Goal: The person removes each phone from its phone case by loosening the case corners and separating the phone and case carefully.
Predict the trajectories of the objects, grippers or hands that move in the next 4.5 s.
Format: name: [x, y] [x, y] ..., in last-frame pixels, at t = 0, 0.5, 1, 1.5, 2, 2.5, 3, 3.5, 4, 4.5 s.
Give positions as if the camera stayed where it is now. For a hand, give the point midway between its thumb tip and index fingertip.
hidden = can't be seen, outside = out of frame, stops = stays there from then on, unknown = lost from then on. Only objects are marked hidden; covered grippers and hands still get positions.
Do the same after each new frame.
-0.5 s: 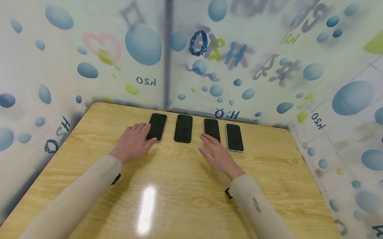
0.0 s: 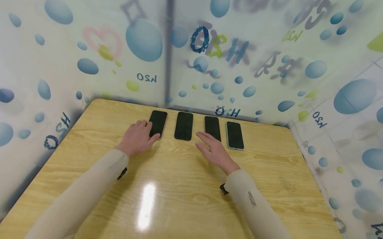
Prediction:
smartphone with silver edges: [157, 123] [157, 123] [157, 123] [157, 123] [157, 123] [157, 129] [157, 135] [166, 144] [178, 144] [183, 147]
pink phone case: [157, 124] [157, 124] [157, 124] [157, 124] [157, 124] [157, 130] [157, 136] [166, 144] [178, 144] [183, 147]
left hand: [150, 129] [149, 129] [150, 129] [151, 132] [151, 134] [149, 141] [152, 146] [161, 151] [169, 155] [175, 159]
right hand: [193, 138] [189, 136] [187, 135] [184, 134] [182, 134] [181, 136] [181, 138] [185, 138] [186, 132] [188, 132]

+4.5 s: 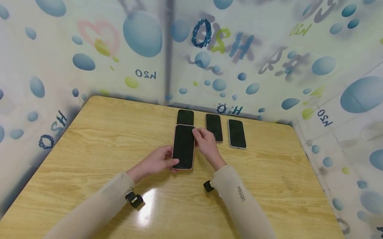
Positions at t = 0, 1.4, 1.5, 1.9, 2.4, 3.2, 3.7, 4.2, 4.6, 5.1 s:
smartphone with silver edges: [184, 147] [182, 146] [183, 146] [179, 142] [176, 138] [177, 137] [177, 138] [173, 136] stops
pink phone case: [184, 147] [182, 147] [183, 147] [179, 142] [176, 138] [177, 138] [177, 138] [173, 137] stops
left hand: [176, 159] [173, 155] [173, 155] [169, 150] [165, 146] [166, 145] [166, 145] [163, 144] stops
right hand: [189, 131] [194, 135] [193, 134] [187, 130] [176, 156] [174, 154] [175, 156] [173, 155] [175, 159] [173, 160]

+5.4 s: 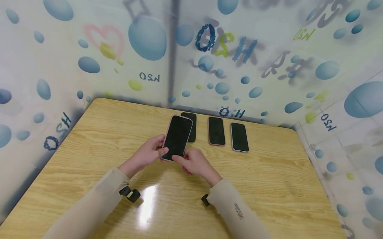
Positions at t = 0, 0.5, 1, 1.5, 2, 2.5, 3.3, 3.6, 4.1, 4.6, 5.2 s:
smartphone with silver edges: [177, 138] [177, 138] [173, 137] [174, 136] [178, 136] [178, 139] [172, 146] [171, 149] [168, 151] [166, 155] [165, 157]
pink phone case: [177, 139] [176, 139] [172, 138] [163, 136] [162, 132] [158, 128] [149, 122] [148, 121] stops
left hand: [167, 146] [167, 146] [164, 146] [161, 148] [155, 143] [149, 137] [141, 130] stops
right hand: [174, 162] [174, 161] [176, 157] [177, 154] [179, 155] [180, 156] [174, 164] [172, 166] [169, 167] [167, 171] [165, 175]

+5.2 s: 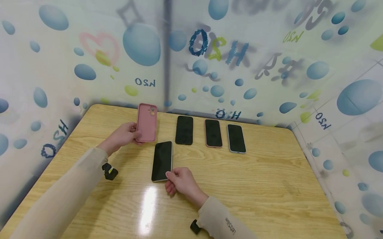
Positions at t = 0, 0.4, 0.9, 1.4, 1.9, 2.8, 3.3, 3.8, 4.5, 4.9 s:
pink phone case: [147, 123] [147, 123] [147, 122] [147, 122] [151, 122] [153, 125] [156, 126] stops
left hand: [138, 132] [138, 132] [138, 131] [138, 130] [142, 129] [145, 130] [144, 131] [144, 132] [150, 128] [164, 130]
right hand: [163, 178] [166, 180] [167, 182] [176, 174] [184, 164] [187, 160] [187, 160] [187, 161] [193, 151] [198, 148]

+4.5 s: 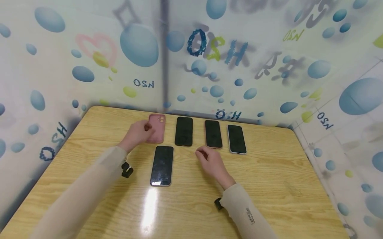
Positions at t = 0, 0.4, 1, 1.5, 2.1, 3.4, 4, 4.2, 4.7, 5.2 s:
smartphone in black case: [184, 131] [184, 131] [184, 131] [184, 131] [184, 131] [187, 130] [187, 132] [187, 134] [191, 138] [193, 141]
left hand: [149, 129] [163, 131] [174, 134] [177, 134] [180, 135] [179, 135] [180, 140] [180, 141] [184, 145] [183, 148]
right hand: [193, 153] [197, 150] [199, 149] [199, 148] [197, 147] [197, 145] [200, 143] [201, 142] [201, 140] [201, 134]

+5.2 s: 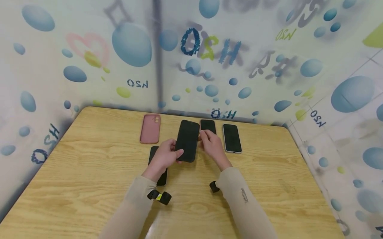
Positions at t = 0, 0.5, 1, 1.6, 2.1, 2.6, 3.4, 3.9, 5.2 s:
right hand: [196, 134] [198, 128] [201, 131] [201, 134] [203, 132] [204, 133] [200, 135] [200, 135] [191, 142]

